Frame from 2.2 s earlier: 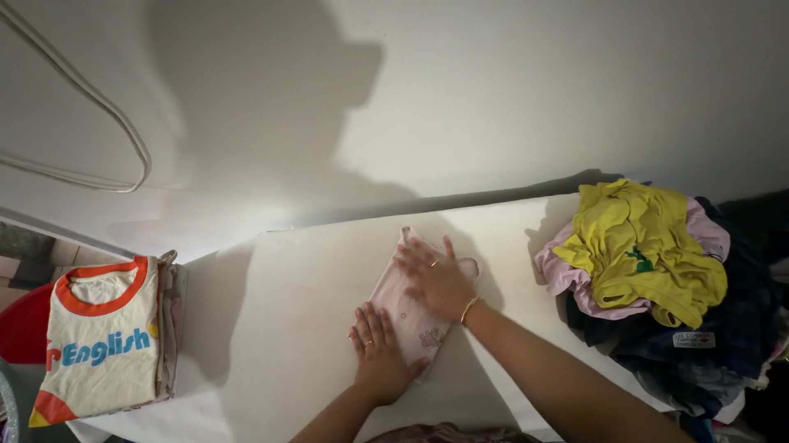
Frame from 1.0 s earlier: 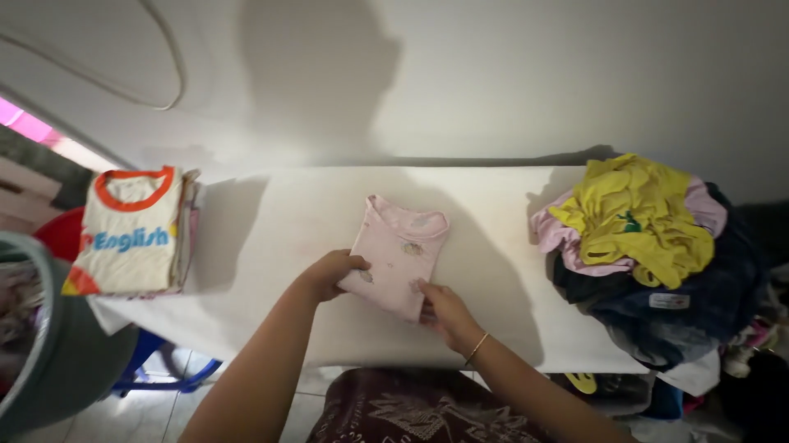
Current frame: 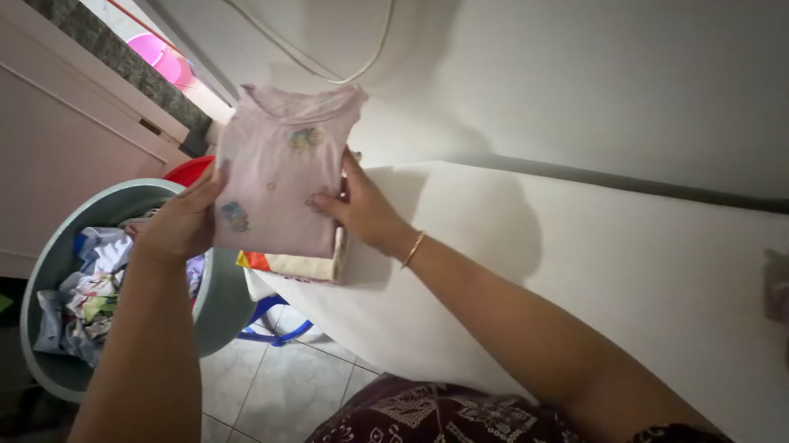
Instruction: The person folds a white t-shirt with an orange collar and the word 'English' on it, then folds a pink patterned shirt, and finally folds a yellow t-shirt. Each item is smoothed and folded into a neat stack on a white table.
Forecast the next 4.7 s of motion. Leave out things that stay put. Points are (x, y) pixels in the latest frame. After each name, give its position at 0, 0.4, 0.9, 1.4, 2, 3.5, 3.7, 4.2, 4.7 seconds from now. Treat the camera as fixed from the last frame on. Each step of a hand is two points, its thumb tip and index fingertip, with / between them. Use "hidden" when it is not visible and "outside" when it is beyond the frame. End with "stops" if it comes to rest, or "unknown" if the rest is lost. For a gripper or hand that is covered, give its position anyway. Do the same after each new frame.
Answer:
pink patterned shirt: (284, 172) (296, 221) (304, 217) (307, 196) hidden (293, 217) stops
yellow t-shirt: outside outside outside outside outside (527, 284) (570, 269) (564, 302) (522, 311)
left hand: (233, 183)/(254, 167) (259, 231)/(255, 223) (299, 213)/(292, 184) (335, 212)/(320, 179) (531, 307)/(530, 267) (460, 278)/(466, 272) (465, 255)/(469, 248) (477, 187)/(460, 181) (460, 275)/(440, 279)
right hand: (323, 206)/(335, 151) (312, 245)/(329, 204) (322, 247)/(340, 206) (469, 279)/(480, 246) outside (616, 298)/(614, 288) (733, 258)/(741, 253) (768, 225)/(767, 223) (604, 340)/(620, 345)

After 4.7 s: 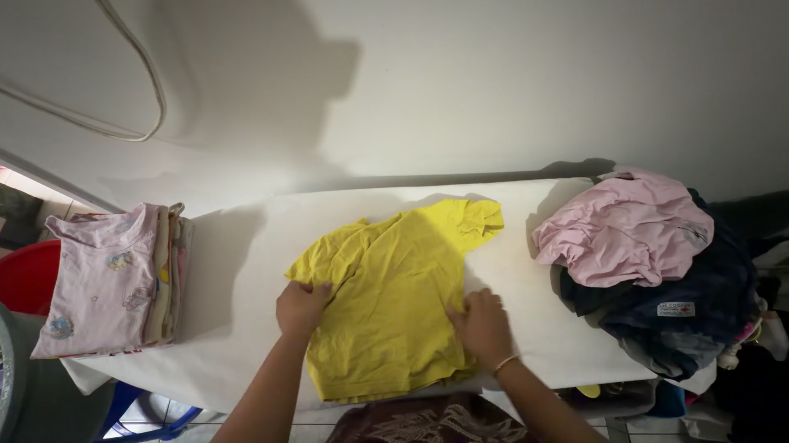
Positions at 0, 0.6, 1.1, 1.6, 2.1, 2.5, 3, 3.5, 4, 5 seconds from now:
yellow t-shirt: (388, 302) (407, 303) (410, 303) (419, 304) (418, 307) (411, 285) (404, 285) (401, 282) (409, 299) (416, 301)
left hand: (326, 285)/(309, 294) (258, 281)/(250, 282) (264, 287)/(253, 288) (262, 287)/(251, 282) (296, 284)/(313, 292) (264, 275)/(267, 269) (281, 254)/(272, 250) (286, 269)/(264, 248) (275, 281)/(260, 272) (340, 252)/(335, 252)
right hand: (455, 307)/(469, 307) (485, 325)/(499, 316) (509, 348)/(509, 319) (541, 360)/(550, 359) (483, 211)/(490, 229) (512, 194)/(508, 199) (509, 192)/(508, 186) (470, 214)/(475, 188) (514, 246)/(523, 236) (447, 223)/(447, 218)

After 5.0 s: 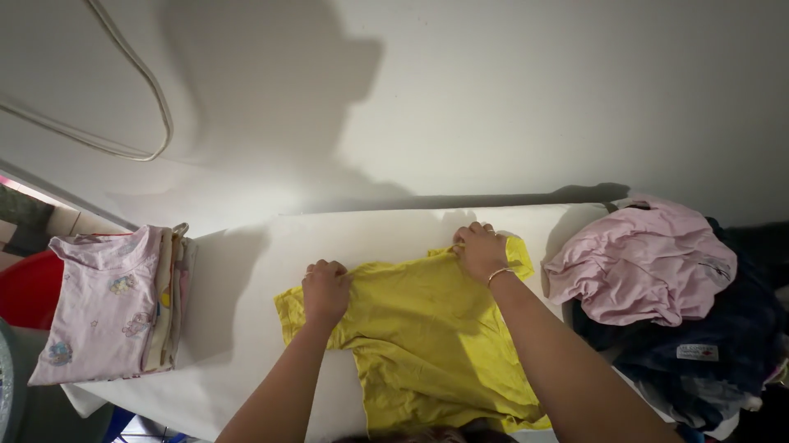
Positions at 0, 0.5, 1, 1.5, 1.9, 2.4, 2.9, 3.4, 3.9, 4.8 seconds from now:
yellow t-shirt: (425, 335) (378, 247) (526, 263) (393, 272) (381, 272) (398, 283) (409, 312) (409, 319) (409, 323) (390, 304)
left hand: (348, 276)/(343, 275) (280, 184)/(272, 183) (487, 329)/(474, 313) (319, 320)/(316, 321) (292, 336)/(294, 347) (310, 345)/(307, 349) (314, 387)/(304, 399) (316, 275)/(313, 287) (307, 275)/(302, 277) (315, 241)/(311, 247)
right hand: (459, 248)/(459, 242) (493, 166)/(495, 156) (677, 130)/(660, 113) (381, 205)/(375, 160) (493, 284)/(503, 288) (506, 321)/(516, 320) (511, 382)/(529, 391) (497, 245)/(502, 249) (482, 233)/(486, 235) (368, 209)/(366, 206)

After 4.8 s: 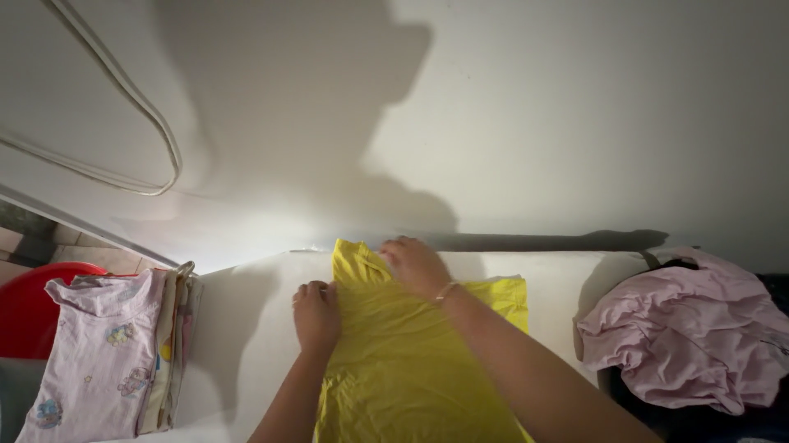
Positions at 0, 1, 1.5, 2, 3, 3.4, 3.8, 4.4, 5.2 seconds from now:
yellow t-shirt: (413, 363) (404, 353) (408, 351) (432, 364) (439, 370) (434, 362) (440, 372) (450, 379) (440, 384)
left hand: (331, 287)/(326, 292) (325, 270)/(318, 274) (358, 305)/(357, 287) (335, 315)/(323, 294) (332, 340)/(309, 337) (325, 408)/(314, 405) (326, 425)/(306, 422) (414, 406)/(402, 366) (335, 343)/(324, 341)
right hand: (391, 255)/(388, 250) (385, 222)/(381, 223) (401, 309)/(394, 281) (534, 303)/(542, 284) (549, 344)/(555, 341) (544, 430)/(563, 432) (558, 436)/(573, 423) (475, 399)/(484, 359) (497, 400)/(509, 361)

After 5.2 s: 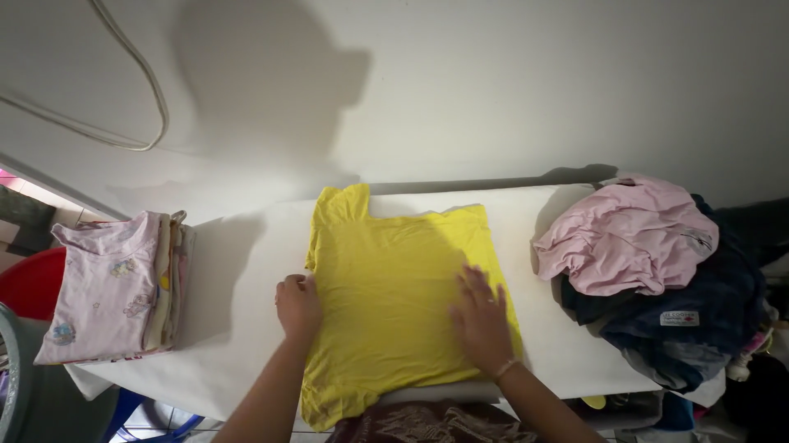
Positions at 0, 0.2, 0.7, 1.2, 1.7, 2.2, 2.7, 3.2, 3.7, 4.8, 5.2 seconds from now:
left hand: (312, 278)/(303, 280) (312, 262)/(307, 278) (299, 259)/(289, 265) (368, 279)/(371, 261) (335, 266)/(321, 243) (358, 266)/(338, 233) (302, 264)/(297, 276) (304, 258)/(295, 264) (302, 264)/(295, 248) (357, 303)/(336, 270) (382, 343)/(360, 303)
right hand: (452, 309)/(460, 276) (426, 301)/(428, 268) (423, 300)/(424, 266) (403, 284)/(402, 255) (464, 256)/(471, 224) (434, 258)/(439, 226) (441, 257)/(447, 228) (421, 289)/(423, 258) (423, 290)/(425, 259) (465, 305)/(483, 273) (450, 335)/(464, 296)

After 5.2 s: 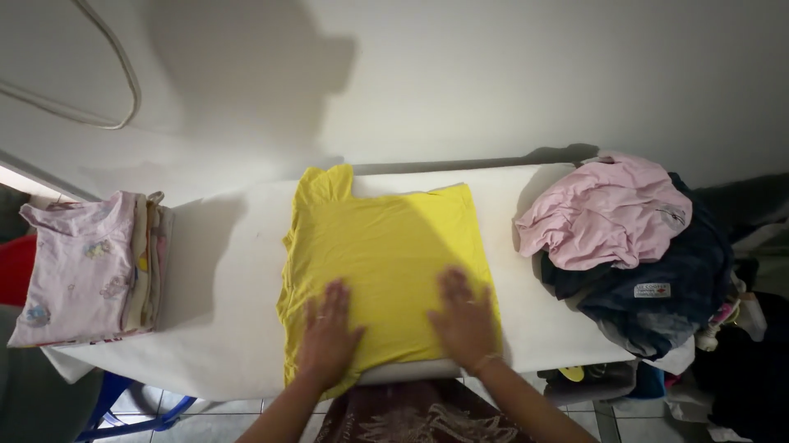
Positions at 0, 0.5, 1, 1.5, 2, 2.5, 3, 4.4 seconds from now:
left hand: (364, 325)/(342, 286) (299, 349)/(280, 333) (302, 398)/(283, 386) (311, 373)/(303, 367) (301, 374)/(296, 377) (287, 393)/(294, 387) (283, 390)/(291, 386) (294, 391)/(293, 396)
right hand: (432, 314)/(445, 276) (429, 335)/(428, 313) (333, 384)/(332, 368) (332, 350)/(329, 347) (306, 373)/(328, 364) (333, 373)/(316, 365) (331, 391)/(319, 382) (336, 412)/(350, 399)

